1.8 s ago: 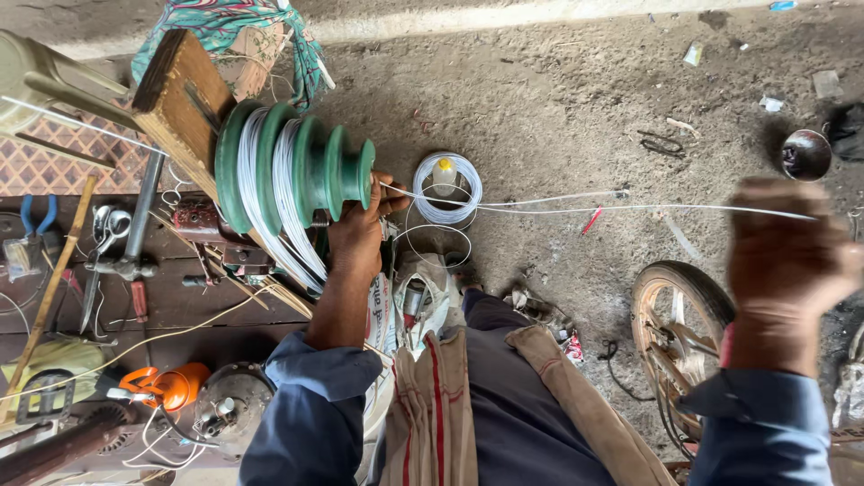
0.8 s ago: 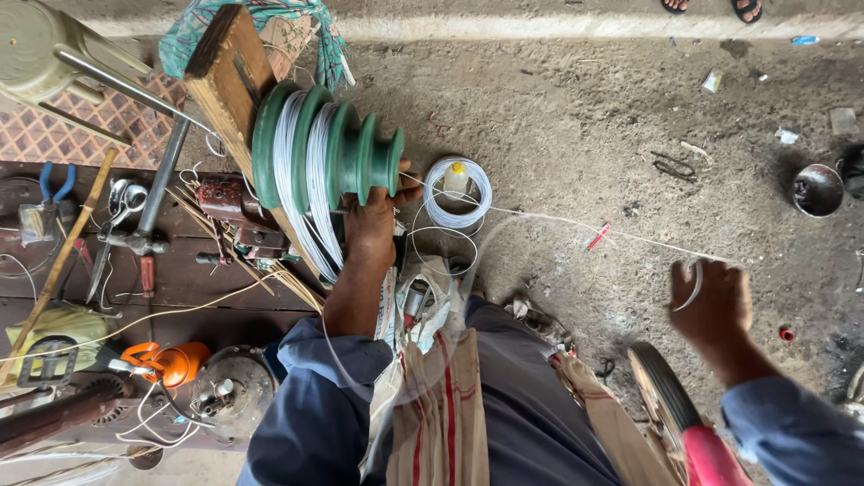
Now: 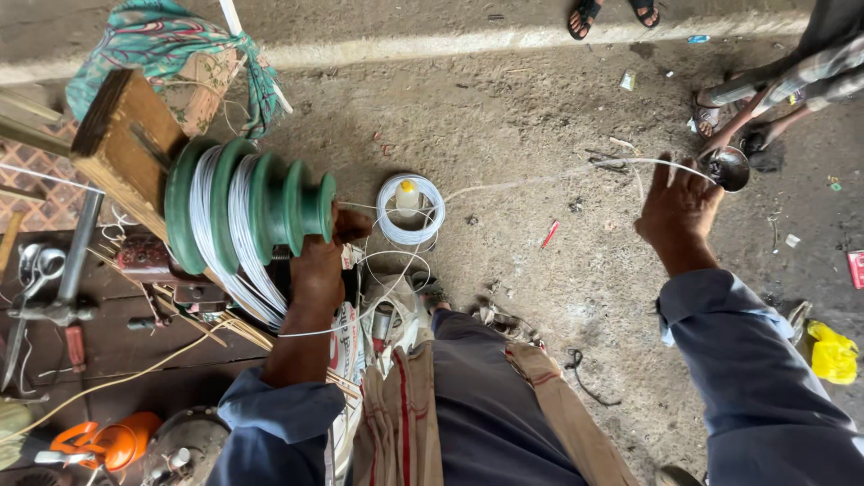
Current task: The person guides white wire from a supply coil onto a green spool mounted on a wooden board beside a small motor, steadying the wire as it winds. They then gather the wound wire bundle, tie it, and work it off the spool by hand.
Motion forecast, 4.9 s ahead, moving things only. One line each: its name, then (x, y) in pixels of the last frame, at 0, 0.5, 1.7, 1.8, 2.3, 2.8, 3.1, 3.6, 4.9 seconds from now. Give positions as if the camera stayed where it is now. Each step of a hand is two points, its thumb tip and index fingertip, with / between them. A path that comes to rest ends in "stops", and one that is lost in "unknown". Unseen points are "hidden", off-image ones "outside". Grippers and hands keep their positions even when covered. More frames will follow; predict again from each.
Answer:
green stepped spool on wooden board: (240, 205) (250, 214) (247, 219) (248, 219) (255, 217) (259, 220) stops
loose white wire strand: (540, 180) (473, 149) (507, 170) (502, 185) (513, 206) (516, 228) (499, 213) (473, 209) (481, 320)
wound white wire bundle: (243, 263) (249, 271) (246, 265) (248, 264) (253, 266) stops
left hand: (335, 211)/(349, 207) (389, 251)/(376, 215) (346, 237)/(354, 205) (353, 255)/(356, 207) (339, 221)/(355, 206) (342, 214)/(368, 204) (349, 239)/(347, 225) (350, 215)/(364, 198) (348, 215)/(366, 208)
right hand: (633, 216)/(667, 151) (524, 229)/(526, 193) (713, 189)/(671, 163) (648, 266)/(600, 249) (654, 205)/(629, 203) (597, 214)/(636, 188) (558, 228)/(574, 222) (507, 239)/(504, 266) (596, 346)/(587, 338)

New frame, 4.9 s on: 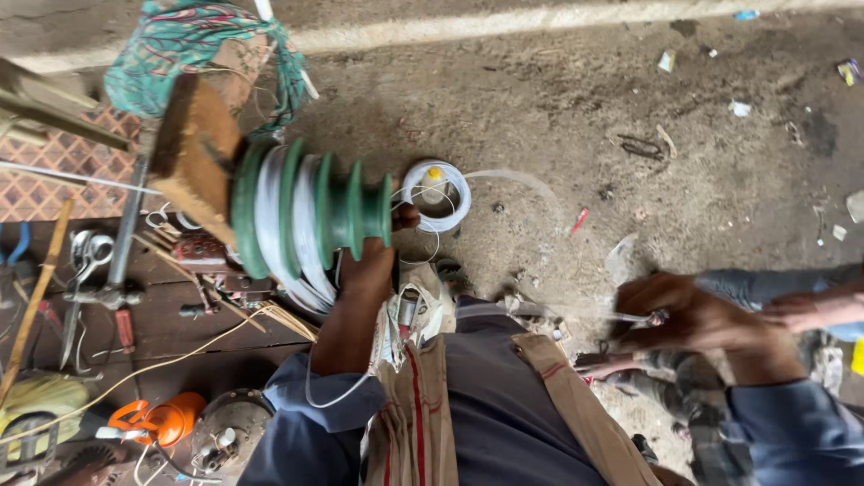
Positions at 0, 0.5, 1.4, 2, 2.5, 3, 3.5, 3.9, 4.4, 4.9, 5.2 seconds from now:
green stepped spool on wooden board: (300, 211) (277, 201) (344, 190) (337, 161) (337, 161) (337, 161) (337, 161) (337, 161) (342, 157) (339, 158) (316, 150)
loose white wire strand: (513, 311) (491, 370) (439, 190) (390, 250) (352, 215) (372, 206) (378, 211) (424, 289) (373, 363) (354, 284) (499, 130)
wound white wire bundle: (290, 250) (266, 245) (337, 225) (340, 196) (340, 196) (340, 196) (340, 196) (340, 196) (336, 202) (334, 201) (328, 209)
left hand: (381, 202)/(397, 194) (379, 193)/(383, 177) (405, 239)/(404, 214) (453, 259)/(443, 229) (416, 333)/(406, 321) (350, 326)/(321, 317) (364, 331)/(345, 302) (309, 337)/(307, 316) (309, 321)/(310, 306) (323, 303)/(303, 283) (339, 299)/(320, 280)
right hand: (628, 341)/(619, 331) (605, 384)/(607, 357) (444, 199)/(429, 179) (435, 240)/(448, 214) (363, 194)/(377, 169) (358, 207)/(375, 181) (381, 218)/(398, 197) (456, 285)/(455, 262) (455, 244)/(448, 222) (374, 290)/(393, 267) (299, 257)/(320, 222)

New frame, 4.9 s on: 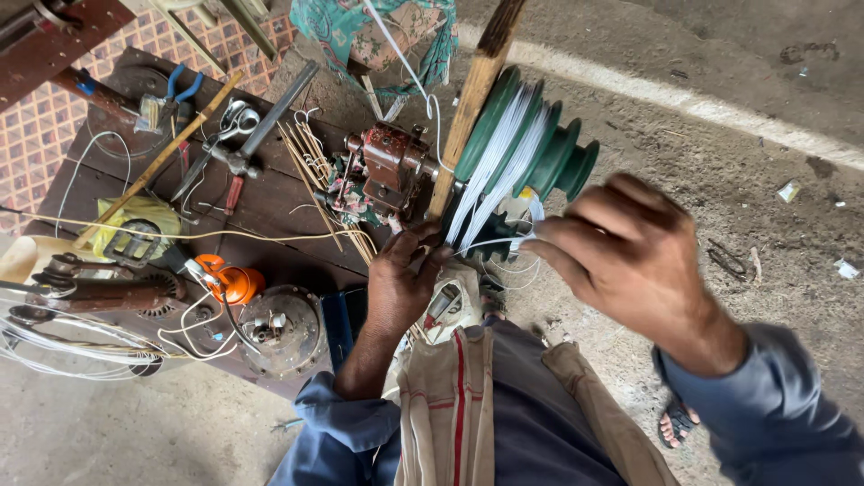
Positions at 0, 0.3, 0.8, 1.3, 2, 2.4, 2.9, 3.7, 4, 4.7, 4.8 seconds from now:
green stepped spool on wooden board: (524, 139) (505, 126) (526, 129) (525, 124) (517, 125) (526, 112) (534, 113) (526, 117) (521, 119) (527, 118) (529, 119)
loose white wire strand: (493, 242) (742, 149) (601, 251) (550, 254) (539, 290) (579, 242) (639, 171) hidden hidden (615, 131) (606, 139)
left hand: (444, 251)/(436, 228) (455, 255)/(448, 232) (454, 251)/(448, 233) (450, 257)/(447, 242) (438, 261)/(444, 248) (435, 262)/(440, 250) (439, 257)/(445, 241) (436, 261)/(438, 255) (433, 264)/(436, 255) (446, 266)/(445, 247) (453, 273)/(443, 248)
right hand: (527, 247)/(553, 236) (501, 189)/(534, 168) (548, 56)/(562, 71) (531, 131)/(522, 132) (443, 320)/(450, 312) (478, 247)/(527, 260) (584, 38)/(592, 19) (426, 282)/(436, 299) (448, 298)/(461, 299) (560, 49)/(588, 32) (563, 63)/(576, 63)

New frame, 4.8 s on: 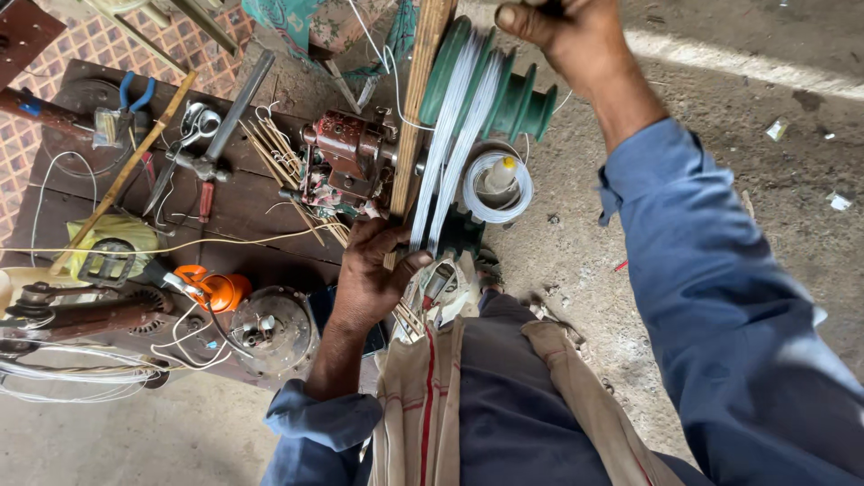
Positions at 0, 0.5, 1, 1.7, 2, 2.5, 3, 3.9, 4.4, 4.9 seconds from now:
green stepped spool on wooden board: (481, 88) (484, 89) (483, 82) (488, 80) (490, 81) (488, 74) (484, 66) (470, 76) (467, 75) (461, 82)
wound white wire bundle: (452, 149) (457, 143) (458, 145) (461, 144) (463, 144) (463, 143) (453, 146) (438, 156) (433, 149) (430, 157)
left hand: (426, 256)/(412, 233) (425, 243)/(419, 226) (418, 243)/(412, 224) (425, 222)/(422, 202) (423, 218)/(425, 201) (426, 212)/(423, 207) (416, 180)/(413, 153) (413, 175)/(414, 165) (411, 171)/(407, 169) (402, 178)/(396, 172)
right hand: (509, 23)/(523, 21) (484, 129)/(484, 123) (510, 181)/(520, 156) (436, 202)/(433, 188) (436, 206)/(435, 195) (434, 200)/(434, 192) (439, 189)/(436, 174) (423, 193)/(418, 178) (413, 194)/(406, 177) (413, 201)/(407, 188)

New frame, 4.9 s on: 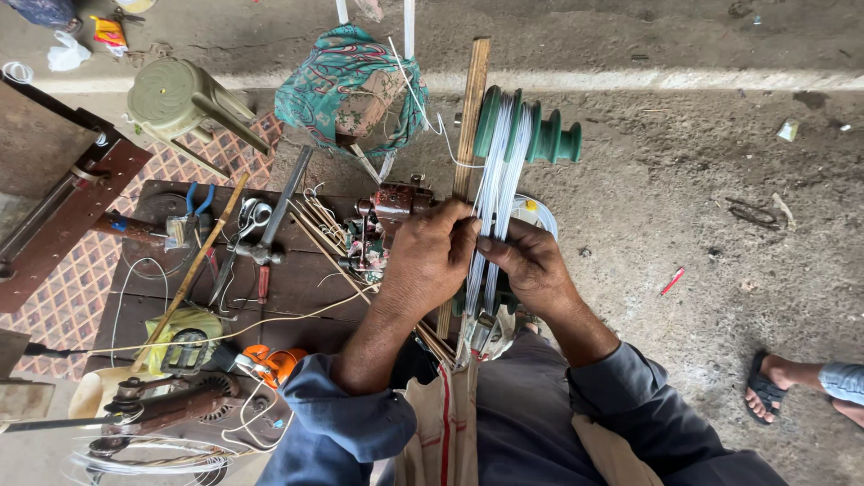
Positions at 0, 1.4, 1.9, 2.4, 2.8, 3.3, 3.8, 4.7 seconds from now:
left hand: (477, 225)/(470, 220) (467, 230)/(470, 223) (468, 230)/(467, 226) (468, 234)/(464, 225) stops

